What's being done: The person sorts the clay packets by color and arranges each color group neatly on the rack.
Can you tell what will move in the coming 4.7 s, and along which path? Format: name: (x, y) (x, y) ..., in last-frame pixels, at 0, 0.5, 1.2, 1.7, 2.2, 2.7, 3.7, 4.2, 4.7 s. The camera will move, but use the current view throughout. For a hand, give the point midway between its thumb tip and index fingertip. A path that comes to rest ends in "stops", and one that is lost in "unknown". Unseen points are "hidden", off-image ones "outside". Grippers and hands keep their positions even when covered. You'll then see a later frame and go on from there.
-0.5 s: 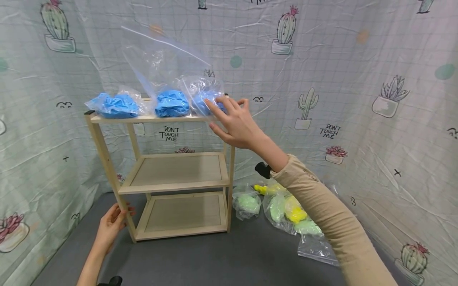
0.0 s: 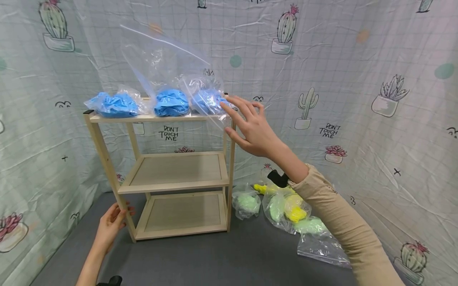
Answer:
right hand: (221, 116) (247, 143) (251, 182) (247, 195) (243, 200) (241, 204) (241, 208) (244, 208) (252, 204)

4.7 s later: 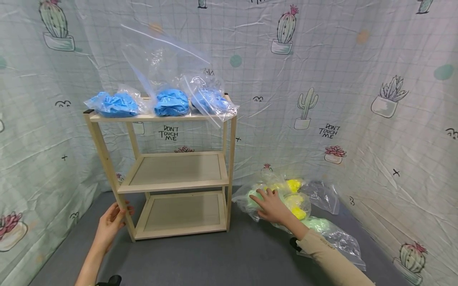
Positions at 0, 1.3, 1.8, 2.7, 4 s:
round green clay packet: (252, 200) (242, 183) (203, 174) (200, 168) (179, 173)
right hand: (251, 204) (241, 192) (207, 184) (194, 176) (173, 187)

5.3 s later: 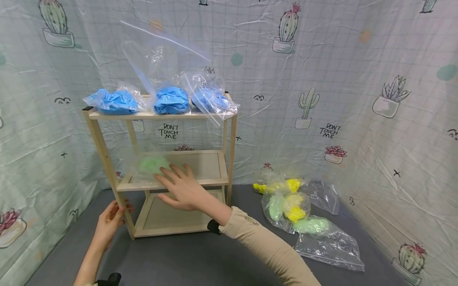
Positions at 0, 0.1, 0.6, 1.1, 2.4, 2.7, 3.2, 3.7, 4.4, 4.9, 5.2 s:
green clay in large zip bag: (312, 226) (312, 226) (312, 226) (312, 226) (312, 226) (312, 226) (310, 228) (308, 231) (308, 235) (306, 233) (300, 231)
right hand: (153, 186) (158, 188) (209, 195) (270, 196) (315, 221) (314, 224) (314, 228) (312, 233) (317, 241) (318, 239) (314, 235)

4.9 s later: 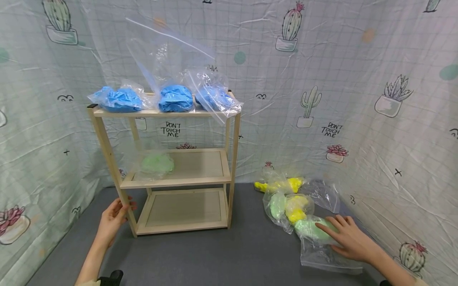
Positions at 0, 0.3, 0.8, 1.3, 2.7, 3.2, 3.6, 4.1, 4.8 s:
green clay in large zip bag: (314, 230) (311, 226) (295, 215) (268, 203) (204, 170) (202, 169) (202, 170) (200, 169) (185, 166)
right hand: (320, 237) (317, 234) (301, 224) (270, 211) (200, 175) (199, 180) (212, 186) (202, 183) (183, 174)

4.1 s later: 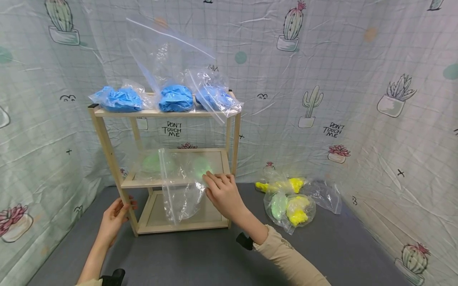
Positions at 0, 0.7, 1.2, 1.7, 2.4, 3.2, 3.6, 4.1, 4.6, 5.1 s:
green clay in large zip bag: (200, 169) (186, 165) stops
right hand: (202, 182) (183, 174) (178, 171) (190, 180) (258, 190) (274, 204) (272, 211) (270, 211) (270, 214) (270, 220)

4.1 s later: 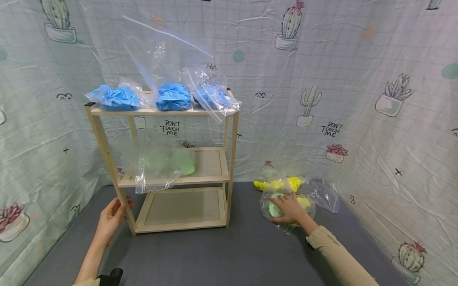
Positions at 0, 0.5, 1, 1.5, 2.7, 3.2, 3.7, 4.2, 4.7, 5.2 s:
oblong green clay packet: (276, 207) (275, 207) (276, 210) (272, 208) (257, 173) (222, 165) (197, 161) (200, 155) stops
right hand: (268, 210) (268, 213) (268, 218) (267, 218) (257, 195) (229, 183) (200, 176) (197, 165) (202, 162) (196, 169)

